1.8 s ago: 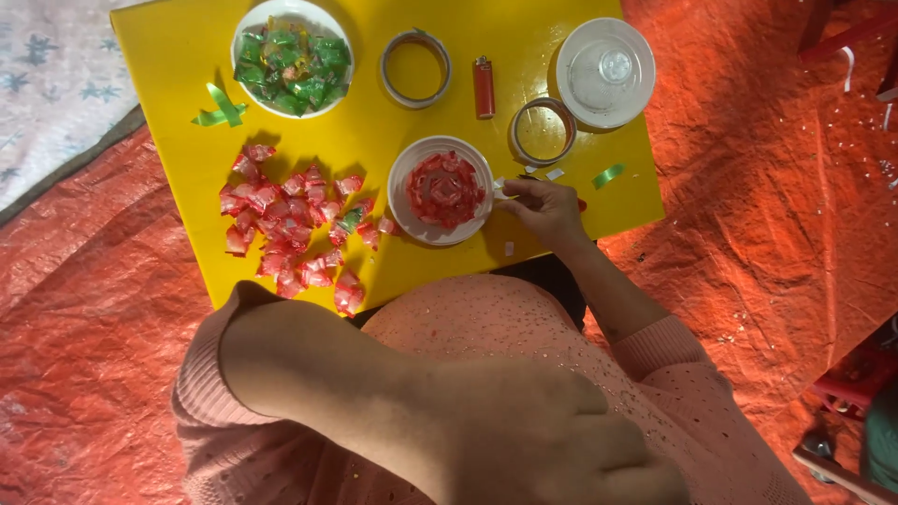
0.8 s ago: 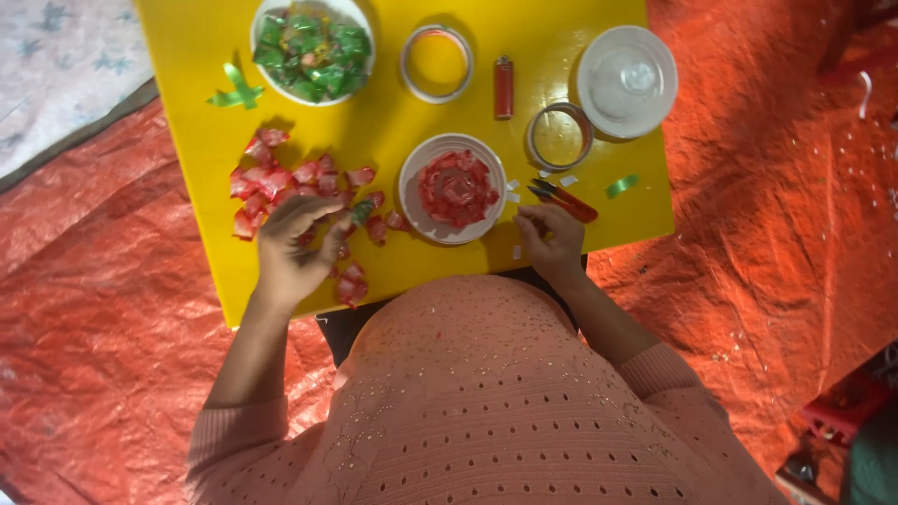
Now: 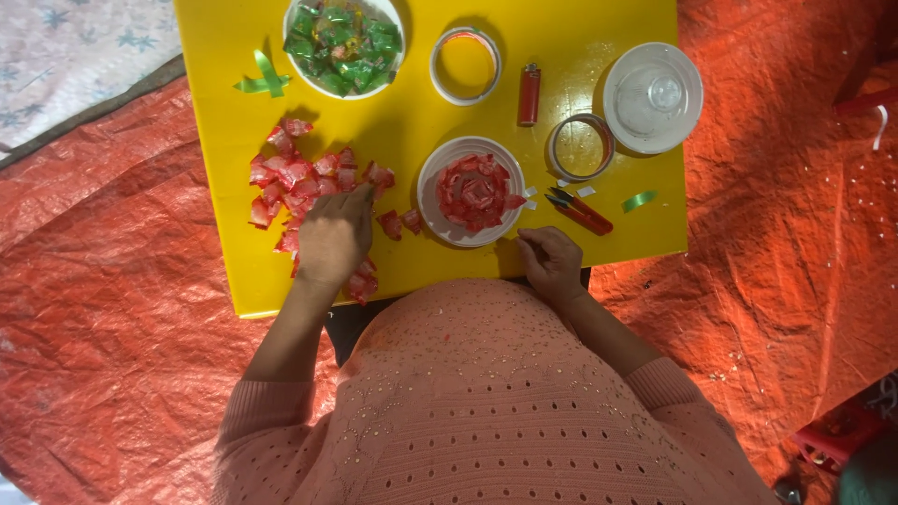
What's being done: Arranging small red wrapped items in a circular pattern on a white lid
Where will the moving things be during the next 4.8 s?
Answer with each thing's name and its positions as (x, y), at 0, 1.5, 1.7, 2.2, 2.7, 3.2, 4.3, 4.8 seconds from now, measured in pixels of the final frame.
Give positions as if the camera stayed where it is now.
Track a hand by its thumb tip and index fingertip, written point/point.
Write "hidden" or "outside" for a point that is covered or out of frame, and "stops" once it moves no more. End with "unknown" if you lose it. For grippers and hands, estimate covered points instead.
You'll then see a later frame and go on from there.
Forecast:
left hand: (364, 205)/(367, 190) (468, 234)/(455, 159) (466, 233)/(455, 159) (461, 237)/(456, 160) (466, 248)/(451, 155) (466, 237)/(454, 157) (467, 239)/(455, 159) (469, 245)/(428, 158)
right hand: (518, 238)/(518, 227) (504, 213)/(505, 203) (501, 213)/(502, 206) (502, 218)/(505, 210) (506, 219)/(509, 206) (500, 216)/(505, 202) (503, 225)/(502, 216) (518, 222)/(516, 216)

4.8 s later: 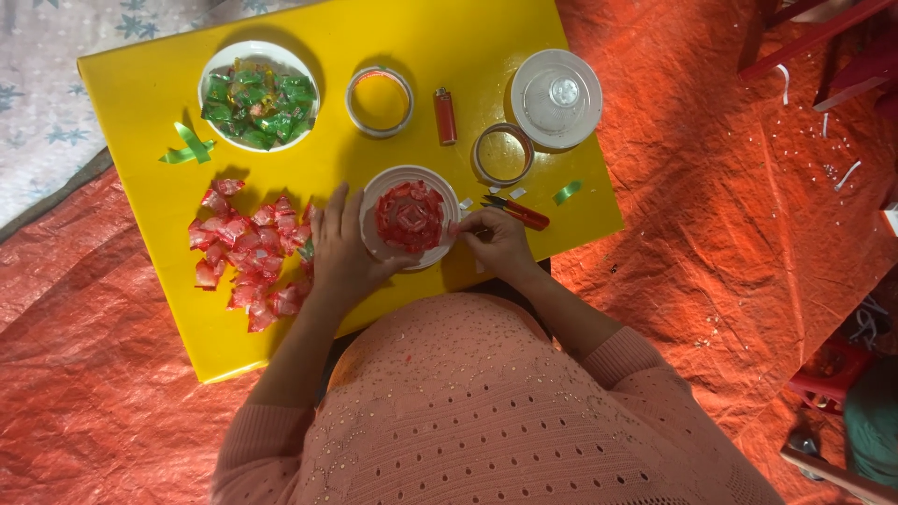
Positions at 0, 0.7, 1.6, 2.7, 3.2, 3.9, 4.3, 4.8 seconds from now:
red wrapped candy: (449, 229) (472, 215) (428, 269) (422, 263) (429, 254) (431, 247) (436, 252) (444, 241)
left hand: (417, 264)/(360, 189) (413, 263)/(407, 267) (425, 275)/(428, 263) (398, 250)/(400, 183) (415, 264)/(396, 187) (427, 261)/(424, 191) (435, 255)/(420, 189) (428, 266)/(394, 200)
right hand: (461, 232)/(457, 227) (479, 215)/(480, 211) (433, 275)/(432, 265) (430, 259)/(427, 260) (436, 255)/(435, 256) (434, 250)/(437, 248) (441, 253)/(446, 252) (448, 247)/(448, 240)

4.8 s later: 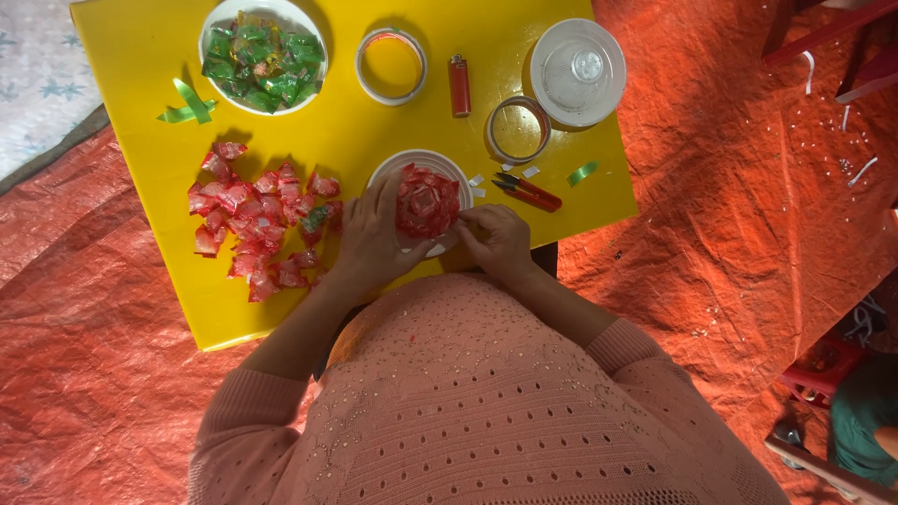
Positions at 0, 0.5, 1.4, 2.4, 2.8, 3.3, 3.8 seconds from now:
left hand: (436, 242)/(404, 172) (432, 252)/(410, 162) (423, 255)/(416, 169) (422, 250)/(415, 169) (423, 251)/(414, 166) (376, 206)/(353, 144) (348, 254)/(346, 229)
right hand: (457, 224)/(457, 217) (462, 220)/(458, 214) (457, 215)/(451, 201) (453, 213)/(455, 214) (455, 216)/(455, 213) (465, 218)/(463, 212) (459, 245)/(460, 232)

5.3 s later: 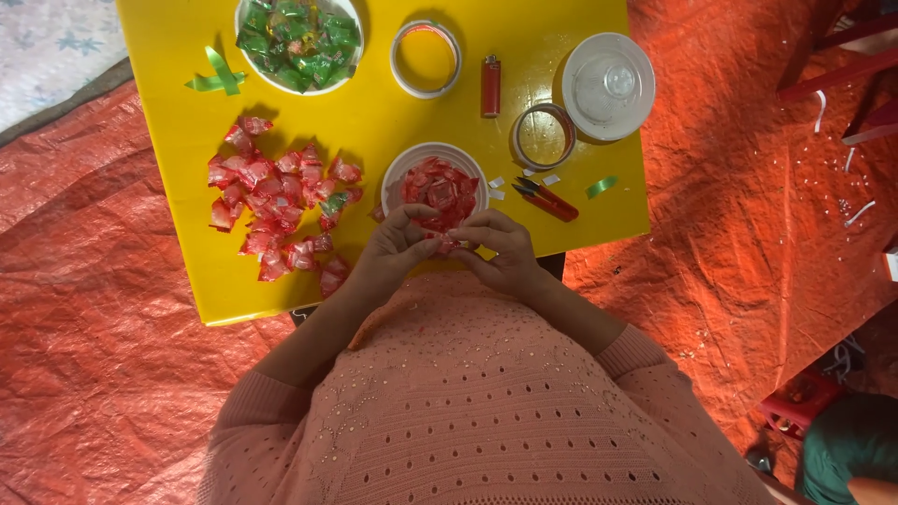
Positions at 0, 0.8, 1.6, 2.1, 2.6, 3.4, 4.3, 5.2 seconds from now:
red wrapped candy: (445, 243) (453, 234) (459, 225) (458, 231) (455, 226) (453, 232) (476, 206) (473, 205)
left hand: (439, 240)/(437, 214) (425, 234)/(401, 169) (447, 244)/(445, 165) (449, 240)/(426, 141) (450, 235)/(444, 158) (444, 239)/(438, 152) (440, 238)/(412, 174) (447, 248)/(424, 160)
right hand: (450, 248)/(449, 233) (460, 233)/(467, 233) (458, 227)/(464, 227) (463, 231)/(474, 230) (458, 226)/(465, 228) (459, 232)/(469, 229) (481, 211)/(478, 199) (478, 214)/(480, 200)

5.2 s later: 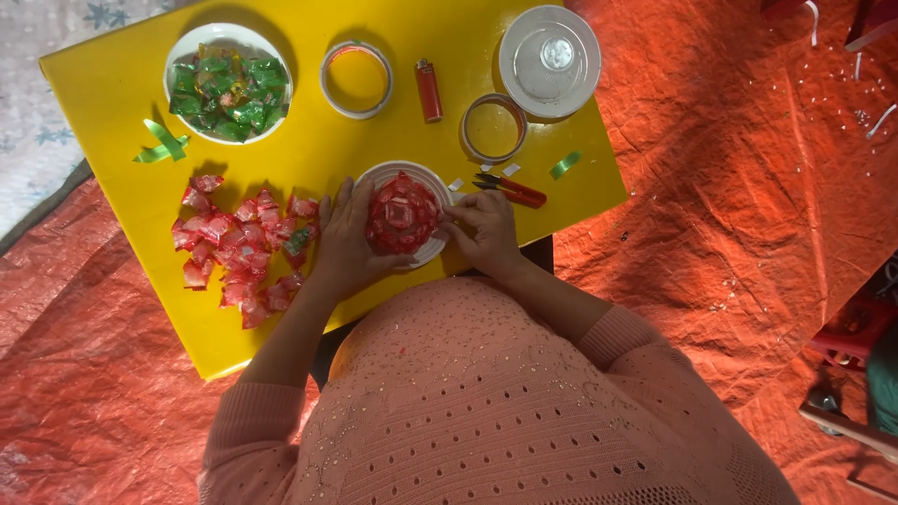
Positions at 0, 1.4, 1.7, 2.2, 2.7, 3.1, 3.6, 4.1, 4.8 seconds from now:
red wrapped candy: hidden hidden hidden hidden (308, 226) (376, 241) (388, 243) (392, 243) (413, 251)
left hand: (416, 263)/(374, 182) (314, 238)/(307, 233) (302, 229)/(303, 223) (307, 235)/(312, 223) (306, 229)/(302, 215) (374, 248)/(375, 246) (374, 263)/(381, 272) (387, 276)/(394, 273) (292, 230)/(298, 221)
right hand: (444, 222)/(442, 208) (442, 221)/(442, 210) (443, 219)/(443, 209) (448, 221)/(448, 211) (437, 222)/(434, 211) (387, 245)/(380, 226) (411, 237)/(395, 222) (415, 235)/(405, 232) (425, 240)/(424, 239)

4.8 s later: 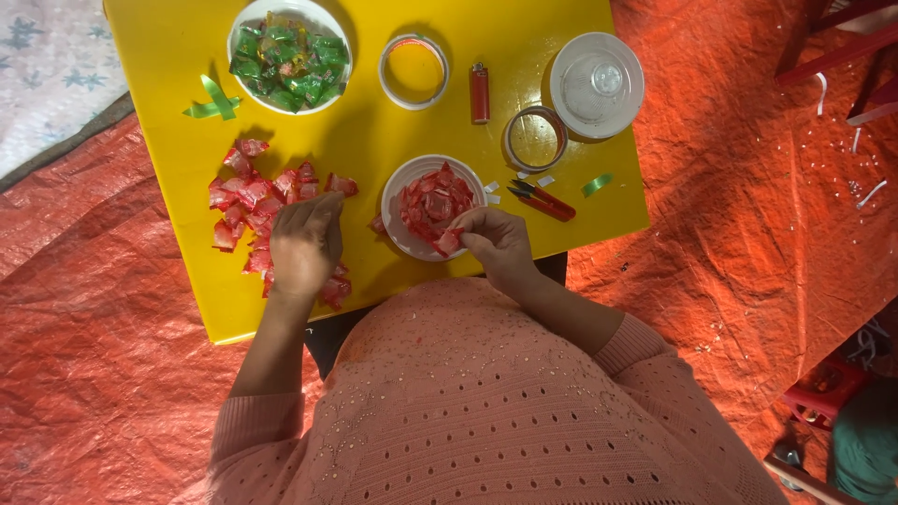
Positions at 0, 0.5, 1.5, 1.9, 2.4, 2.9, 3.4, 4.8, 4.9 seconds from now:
red wrapped candy: (448, 243) (440, 237) (451, 239) (454, 249) (451, 243) (477, 224) (467, 234) stops
left hand: (332, 205)/(340, 197) (445, 247)/(444, 225) (451, 249)/(446, 231) (462, 259)/(451, 243) (442, 248)/(442, 235) (435, 234)/(437, 217) (429, 228)/(426, 212) (454, 249)/(436, 175) (453, 252)/(434, 172)
right hand: (461, 234)/(460, 233) (452, 235)/(448, 232) (468, 224)/(458, 229) (465, 226)/(459, 245) (461, 238)/(454, 224) (486, 221)/(485, 216) (474, 233)/(474, 233) stops

